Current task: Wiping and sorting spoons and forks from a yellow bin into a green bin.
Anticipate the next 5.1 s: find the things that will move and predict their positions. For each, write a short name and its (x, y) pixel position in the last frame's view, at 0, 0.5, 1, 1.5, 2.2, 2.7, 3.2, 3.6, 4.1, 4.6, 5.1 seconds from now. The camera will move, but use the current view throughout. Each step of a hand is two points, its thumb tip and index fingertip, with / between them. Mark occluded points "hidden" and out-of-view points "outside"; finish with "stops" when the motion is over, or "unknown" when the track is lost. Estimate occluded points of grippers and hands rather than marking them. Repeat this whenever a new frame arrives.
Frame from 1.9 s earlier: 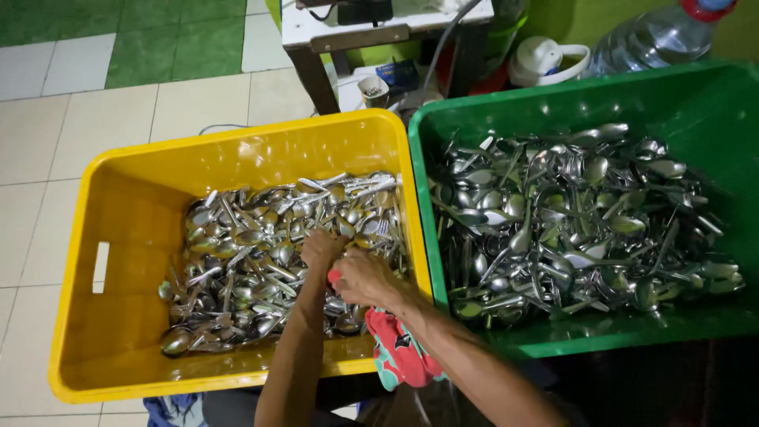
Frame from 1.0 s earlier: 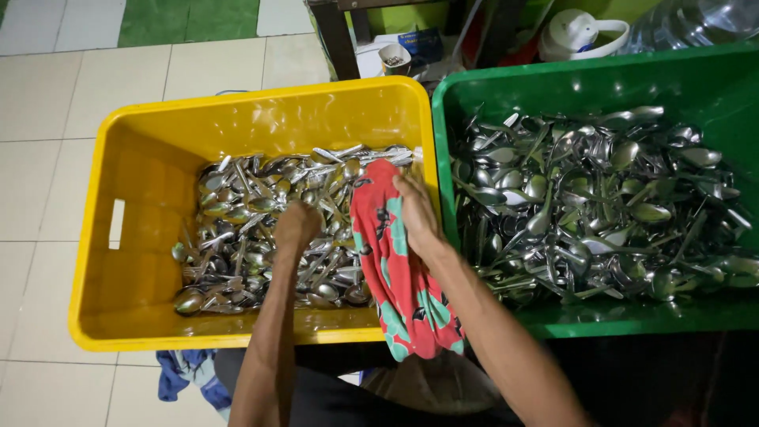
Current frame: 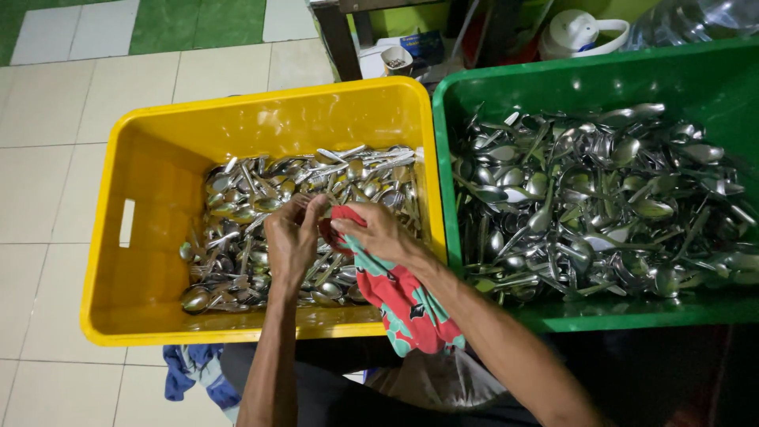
red and teal patterned cloth: (397, 297) (400, 301) (408, 309) (400, 282) (402, 275) (402, 298) (404, 297) (423, 292) (406, 303) (414, 300) (413, 303)
steel fork: (325, 211) (312, 202) (258, 202) (359, 264) (348, 251) (335, 205) (361, 182) (386, 147) (356, 206) (323, 190) (355, 217)
left hand: (323, 195)/(327, 208) (301, 177)/(297, 206) (201, 171)/(210, 183) (337, 217)/(339, 233) (316, 194)/(325, 195) (329, 183)/(316, 162) (327, 209)/(354, 200) (382, 267)/(393, 247) (341, 188)/(365, 183) (317, 192)/(334, 192) (349, 233)/(366, 234)
right hand: (342, 225)/(340, 227) (340, 223)/(348, 238) (347, 242)/(349, 241) (374, 204)/(366, 203) (359, 210)/(373, 211) (347, 221)/(349, 230) (364, 198)/(363, 189) (391, 166)/(390, 179) (363, 212)/(350, 208) (378, 194)/(372, 175) (366, 195)/(364, 193)

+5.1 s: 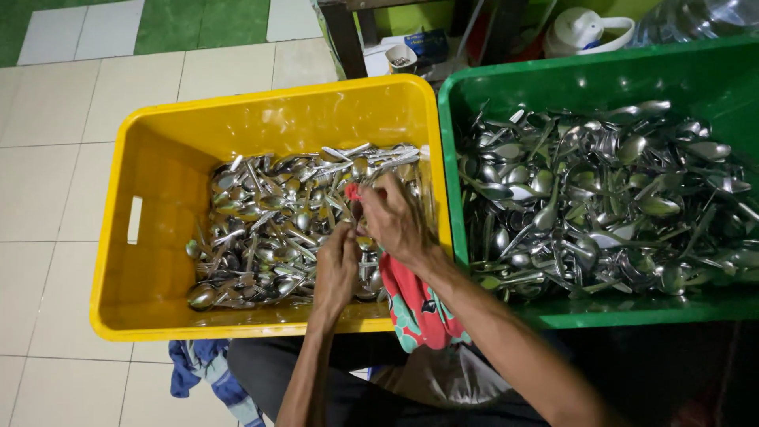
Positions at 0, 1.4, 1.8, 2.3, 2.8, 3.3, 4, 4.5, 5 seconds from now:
red and teal patterned cloth: (413, 302) (409, 290) (418, 303) (407, 295) (403, 298) (412, 310) (411, 306) (412, 313) (411, 321)
steel fork: (355, 217) (350, 209) (367, 204) (350, 217) (341, 219) (340, 219) (354, 217) (351, 254) (332, 224)
left hand: (349, 233)/(366, 234) (352, 227)/(340, 213) (383, 238)/(383, 250) (336, 200)/(354, 209) (318, 194)/(329, 187) (333, 235)/(341, 236) (362, 233)/(337, 208) (323, 203)/(346, 194) (300, 200)/(321, 177)
right hand: (365, 195)/(363, 193) (349, 206)/(360, 199) (359, 195)/(376, 190) (350, 224)/(347, 209) (341, 232)/(338, 232) (347, 218)/(335, 201) (346, 218)/(347, 214) (330, 253)/(351, 260) (341, 234)/(325, 212)

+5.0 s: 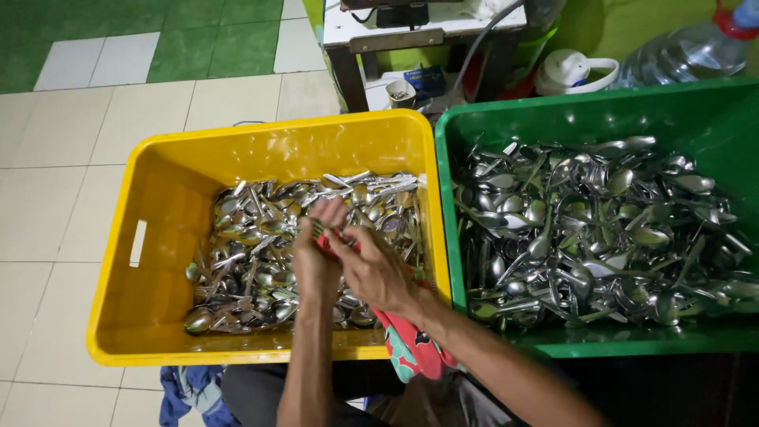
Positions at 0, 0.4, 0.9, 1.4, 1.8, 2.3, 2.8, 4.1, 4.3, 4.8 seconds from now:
red and teal patterned cloth: (412, 342) (402, 329) (410, 340) (408, 326) (408, 321) (407, 318) (412, 339) (411, 350) stops
steel fork: (334, 244) (346, 240) (342, 241) (337, 241) (337, 242) (338, 232) (275, 227) hidden hidden hidden
left hand: (303, 222)/(324, 200) (269, 208)/(286, 194) (313, 216)/(325, 203) (295, 210)/(300, 210) (289, 213)/(296, 212) (294, 209)/(305, 210) (223, 207)/(223, 211) (316, 218)/(313, 220) (316, 231)/(315, 237) (317, 237)/(317, 242)
right hand: (343, 254)/(328, 233) (341, 268)/(349, 264) (342, 250)/(333, 237) (349, 264)/(353, 264) (349, 256)/(350, 264) (354, 250)/(362, 260) (341, 283)/(360, 285) (364, 284)/(367, 279) stops

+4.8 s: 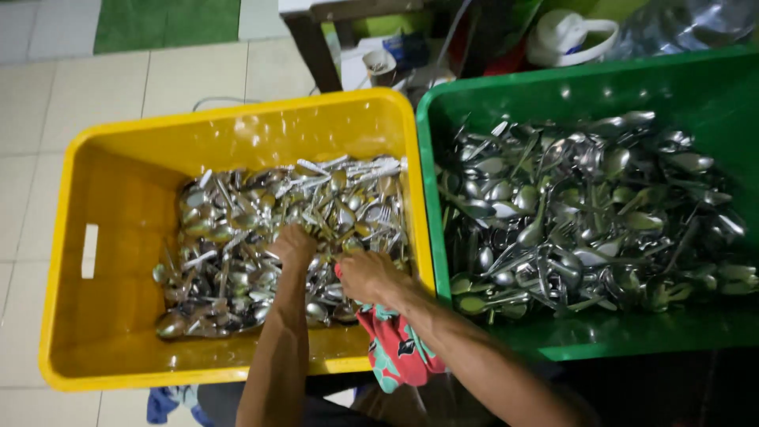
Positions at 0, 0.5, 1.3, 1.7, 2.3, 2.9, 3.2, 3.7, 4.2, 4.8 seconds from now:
red and teal patterned cloth: (400, 348) (396, 336) (404, 312) (404, 307) (406, 310) (401, 323) (401, 315) (403, 298) (401, 320) (401, 296)
steel fork: hidden (232, 206) (308, 217) (324, 229) (339, 232) (325, 241) (328, 235) (329, 228) stops
left hand: (297, 229)/(298, 233) (256, 223)/(259, 230) (305, 245)/(313, 240) (313, 252)/(324, 258) (324, 256)/(336, 265) (319, 253)/(335, 260) (320, 252)/(335, 258) (309, 249)/(331, 254) (314, 253)/(325, 256) (318, 252)/(331, 254)
right hand: (345, 281)/(350, 273) (353, 267)/(348, 241) (365, 203)/(363, 188) (365, 200)/(361, 182) (347, 198)/(342, 182) (334, 229)/(327, 214) (340, 217)/(333, 204) (374, 188)/(372, 173) (334, 222)/(316, 210) (376, 183)/(375, 172)

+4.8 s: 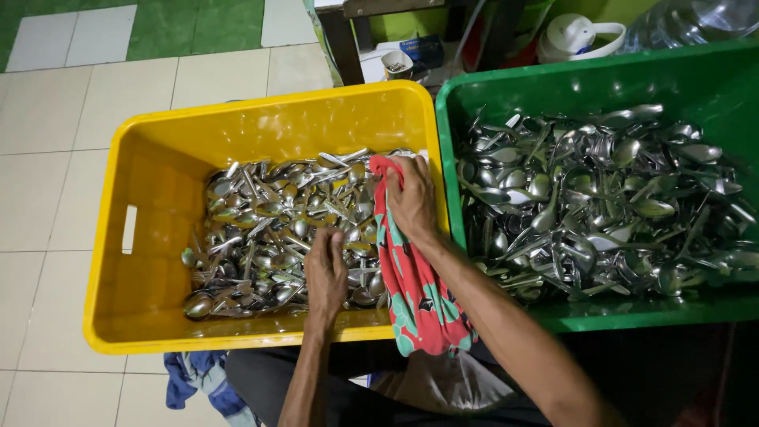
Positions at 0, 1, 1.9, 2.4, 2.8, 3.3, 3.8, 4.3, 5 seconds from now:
red and teal patterned cloth: (413, 279) (397, 275) (404, 283) (403, 299) (403, 305) (405, 302) (404, 283) (406, 274) (401, 263)
steel fork: (347, 213) (321, 196) (363, 204) (349, 214) (336, 219) (353, 216) (318, 201) (346, 193) (347, 190)
left hand: (335, 235)/(347, 237) (313, 235)/(319, 223) (374, 245)/(369, 260) (332, 188)/(363, 186) (294, 186)/(325, 181) (345, 189)/(362, 193) (324, 185)/(319, 188) (347, 188)/(358, 204) (353, 202)/(356, 213)
right hand: (391, 171)/(390, 161) (382, 195)/(372, 200) (376, 198)/(368, 203) (346, 219)/(351, 223) (350, 232)/(357, 256) (361, 221)/(367, 244) (387, 184)/(376, 198) (386, 183)/(383, 177) (390, 185)/(389, 182)

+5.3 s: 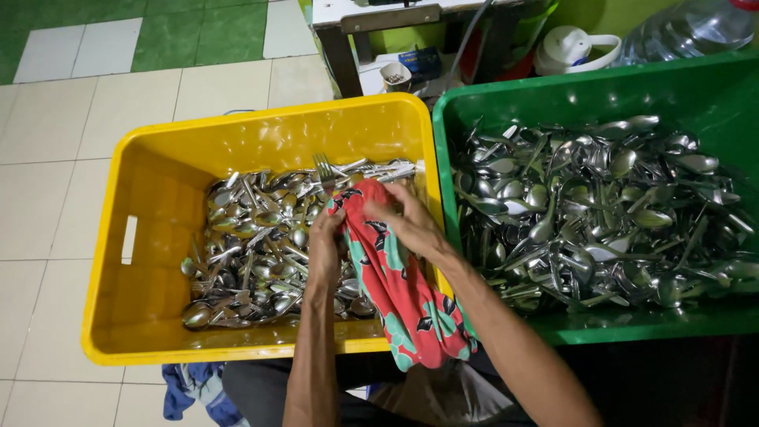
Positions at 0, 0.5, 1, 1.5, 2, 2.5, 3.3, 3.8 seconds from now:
red and teal patterned cloth: (401, 279) (406, 281) (408, 288) (406, 290) (409, 285) (408, 328) (400, 304) (394, 321)
steel fork: (330, 192) (336, 192) (356, 187) (367, 220) (348, 243) (343, 237) (346, 226) (334, 234)
left hand: (339, 214)/(344, 199) (339, 215)/(344, 195) (339, 216)/(353, 198) (352, 248)/(357, 255) (338, 270)/(337, 274) (337, 264)/(343, 253) (349, 255)/(339, 252) (332, 213)/(348, 215)
right hand: (366, 203)/(379, 187) (379, 201)/(391, 194) (386, 210)/(385, 209) (389, 220)/(388, 213) (397, 204)/(399, 192) (326, 246)/(318, 233) (369, 209)/(355, 215) (335, 246)/(328, 243)

